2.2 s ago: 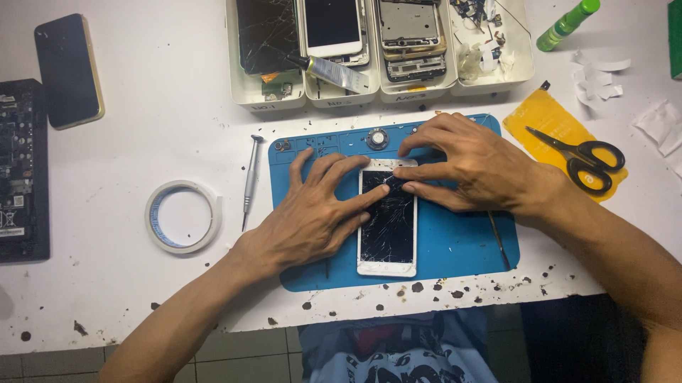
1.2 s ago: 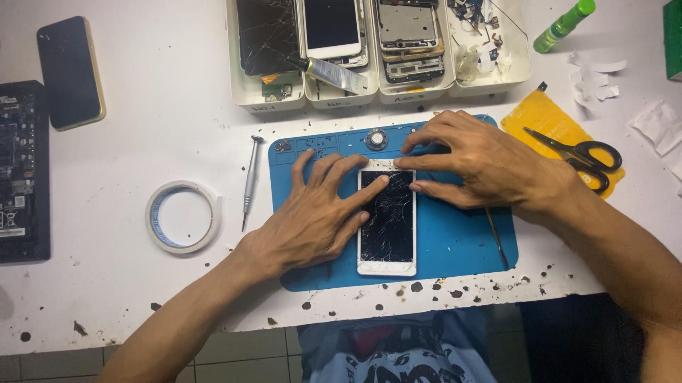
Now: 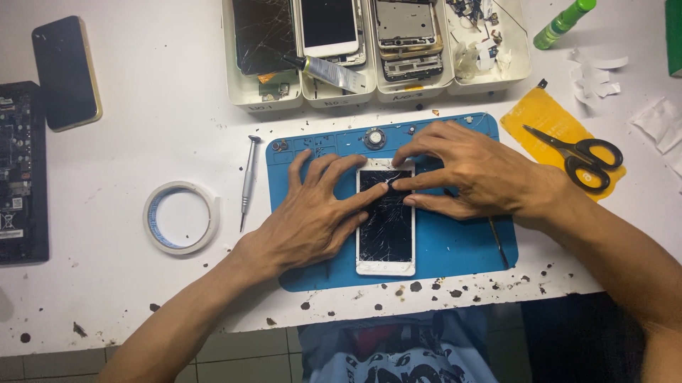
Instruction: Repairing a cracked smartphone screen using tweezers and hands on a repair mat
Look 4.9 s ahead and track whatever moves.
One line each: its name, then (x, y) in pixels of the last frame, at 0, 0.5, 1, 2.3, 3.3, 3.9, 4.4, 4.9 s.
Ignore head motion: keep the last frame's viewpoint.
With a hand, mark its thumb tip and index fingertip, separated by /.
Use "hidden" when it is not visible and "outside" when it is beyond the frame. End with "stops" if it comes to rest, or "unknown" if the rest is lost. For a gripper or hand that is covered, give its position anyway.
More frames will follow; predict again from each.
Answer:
thin glass shard: hidden hidden hidden hidden hidden hidden (451, 167) (488, 120)
left hand: (364, 217)/(384, 187) (364, 217)/(375, 182) (365, 217)/(383, 191) (364, 215)/(373, 179) (365, 216)/(372, 178) (365, 216)/(373, 177) (367, 217)/(370, 174) (331, 177)/(338, 159)
right hand: (409, 206)/(393, 188) (409, 207)/(395, 192) (412, 199)/(402, 183) (416, 222)/(392, 190) (398, 197)/(394, 187) (422, 190)/(417, 181) (466, 161)/(460, 155) (507, 125)/(500, 106)

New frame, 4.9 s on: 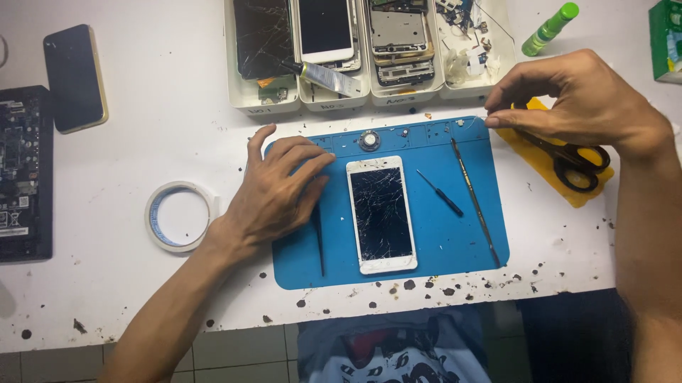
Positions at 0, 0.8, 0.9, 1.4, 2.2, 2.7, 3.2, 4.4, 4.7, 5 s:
left hand: (326, 176)/(333, 158) (309, 166)/(320, 159) (309, 167)/(320, 160) (320, 175)/(333, 164) (334, 215)/(368, 199) stops
right hand: (495, 126)/(488, 108) (482, 125)/(474, 107) (482, 127)/(472, 108) (493, 119)/(490, 104) (481, 119)/(472, 109) (484, 125)/(479, 115) (456, 140)/(450, 123) (403, 226)/(379, 189) (402, 226)/(380, 189) (400, 222)/(374, 186)

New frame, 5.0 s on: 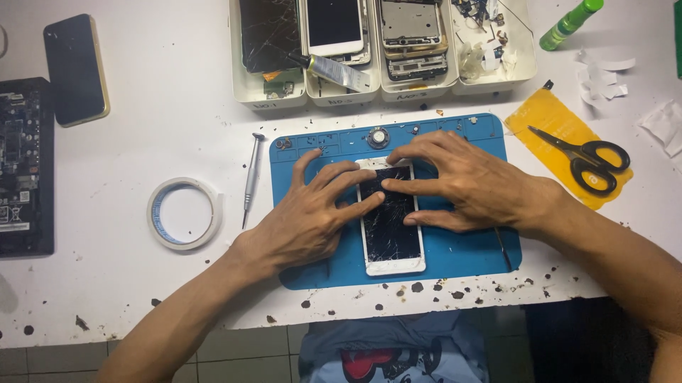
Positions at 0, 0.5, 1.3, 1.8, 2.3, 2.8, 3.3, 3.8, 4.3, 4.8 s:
left hand: (340, 216)/(381, 196) (362, 213)/(381, 185) (372, 222)/(388, 184) (374, 226)/(393, 190) (374, 225)/(393, 191) (373, 225)/(394, 190) (372, 224)/(393, 190) (375, 224)/(388, 180) (379, 228)/(395, 189) (380, 240)/(387, 180)
right hand: (409, 224)/(383, 185) (410, 224)/(387, 195) (416, 215)/(397, 186) (418, 213)/(398, 170) (425, 209)/(401, 161) (424, 198)/(413, 171) (423, 193)/(409, 171) (423, 193)/(413, 172) (422, 215)/(393, 169) (423, 216)/(406, 183)

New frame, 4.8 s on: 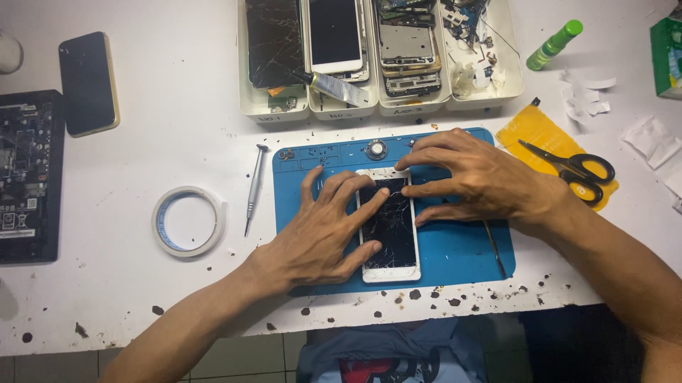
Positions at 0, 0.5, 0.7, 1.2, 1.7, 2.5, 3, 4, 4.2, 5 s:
left hand: (378, 248)/(386, 190) (377, 246)/(391, 204) (377, 246)/(387, 195) (378, 247)/(388, 206) (379, 247)/(374, 200) (379, 248)/(371, 193) (380, 248)/(372, 198) (357, 211)/(366, 199) (339, 193)/(349, 182) (364, 264)/(359, 189)
right hand: (420, 225)/(404, 193) (414, 227)/(395, 193) (414, 222)/(400, 198) (398, 204)/(393, 190) (397, 195)/(389, 184) (390, 199)/(379, 180) (390, 206)/(400, 195) (447, 178)/(435, 158) (515, 148)/(517, 118) (379, 221)/(368, 208)

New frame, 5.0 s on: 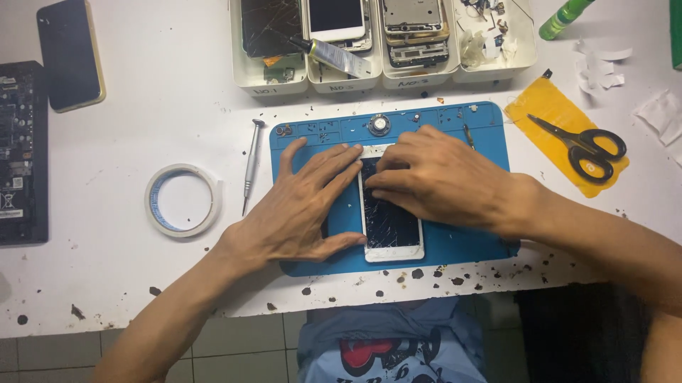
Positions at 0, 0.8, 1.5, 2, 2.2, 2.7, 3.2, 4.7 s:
left hand: (366, 242)/(361, 165) (366, 243)/(362, 164) (369, 242)/(378, 181) (370, 242)/(383, 192) (370, 243)/(380, 187) (367, 244)/(382, 193) (364, 246)/(373, 189) (371, 249)/(373, 191)
right hand: (382, 199)/(371, 185) (374, 192)/(383, 187) (409, 231)/(383, 182) (409, 231)/(384, 176) (409, 231)/(385, 187) (411, 232)/(384, 179) (409, 232)/(388, 191) (409, 233)/(388, 192)

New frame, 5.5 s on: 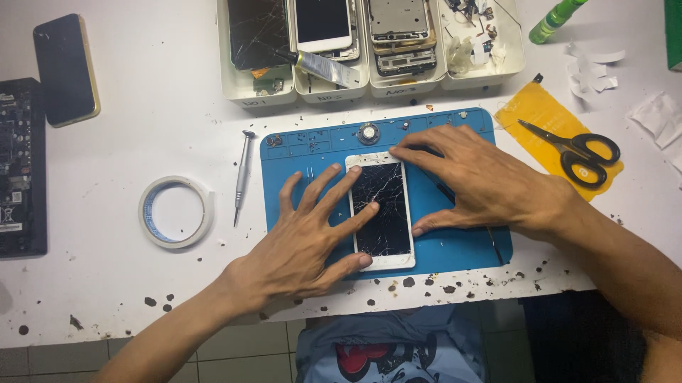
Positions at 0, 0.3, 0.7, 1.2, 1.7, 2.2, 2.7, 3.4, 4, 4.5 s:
left hand: (367, 259)/(378, 207) (373, 244)/(378, 179) (382, 246)/(391, 183) (395, 238)/(395, 173) (403, 228)/(401, 159) (406, 223)/(406, 158) (407, 222)/(404, 159) (369, 222)/(365, 175) (359, 239)/(362, 211) (369, 281)/(369, 234)
right hand: (418, 238)/(390, 151) (417, 239)/(390, 152) (417, 239)/(391, 142) (416, 240)/(392, 142) (417, 238)/(392, 131) (417, 239)/(396, 125) (417, 239)/(394, 125) (425, 202)/(407, 166) (418, 210)/(396, 176) (415, 238)/(395, 182)

